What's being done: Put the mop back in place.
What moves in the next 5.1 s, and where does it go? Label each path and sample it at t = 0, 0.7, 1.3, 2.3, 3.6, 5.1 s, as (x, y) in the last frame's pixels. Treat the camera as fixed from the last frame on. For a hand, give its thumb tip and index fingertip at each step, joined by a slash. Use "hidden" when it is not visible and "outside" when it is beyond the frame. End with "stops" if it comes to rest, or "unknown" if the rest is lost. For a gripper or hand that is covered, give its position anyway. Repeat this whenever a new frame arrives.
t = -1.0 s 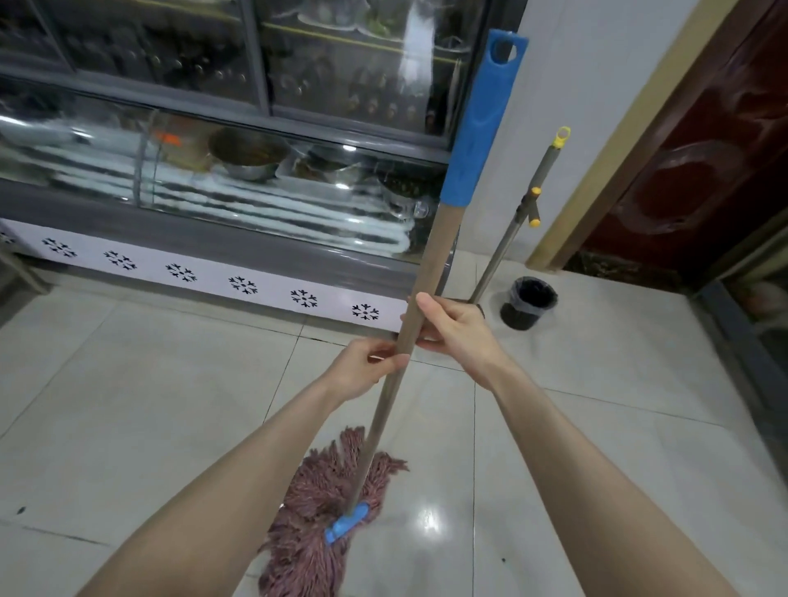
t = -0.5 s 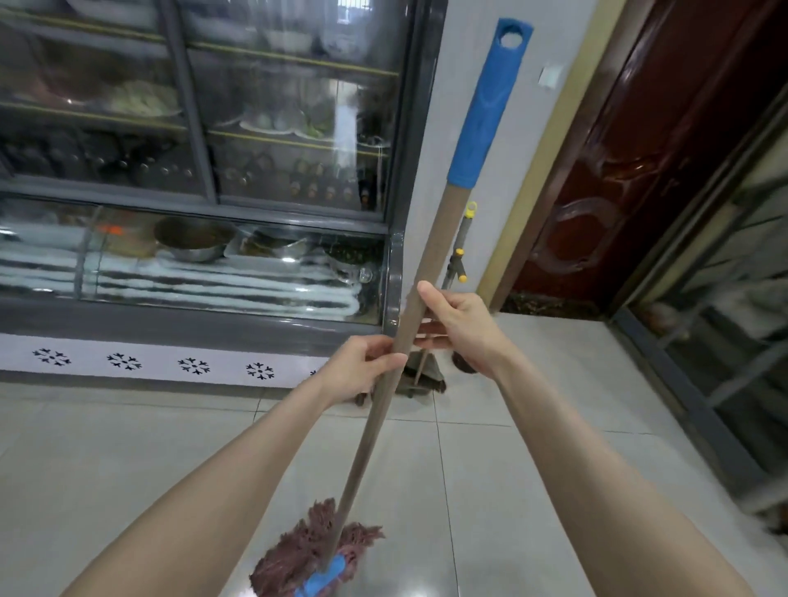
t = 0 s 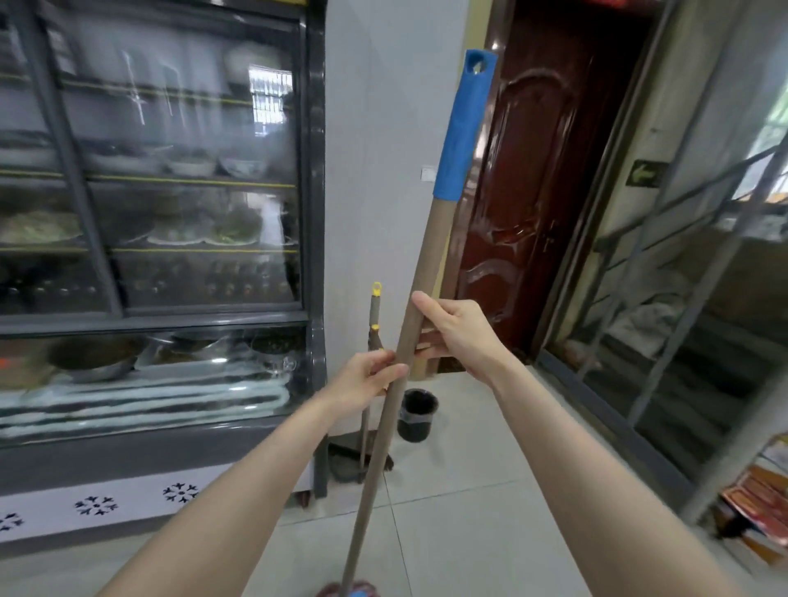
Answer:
string mop with wooden handle and blue grip: (403, 357) (544, 259) (485, 193) (400, 182) (377, 244) (370, 247)
left hand: (405, 366)/(416, 361) (546, 249)/(547, 250) (486, 182)/(488, 186) (398, 177)/(399, 180) (375, 249)/(373, 252) (367, 246)/(365, 249)
right hand: (413, 295)/(405, 317) (566, 187)/(551, 210) (498, 134)/(491, 154) (404, 146)/(403, 161) (376, 222)/(376, 224) (368, 221)/(368, 225)

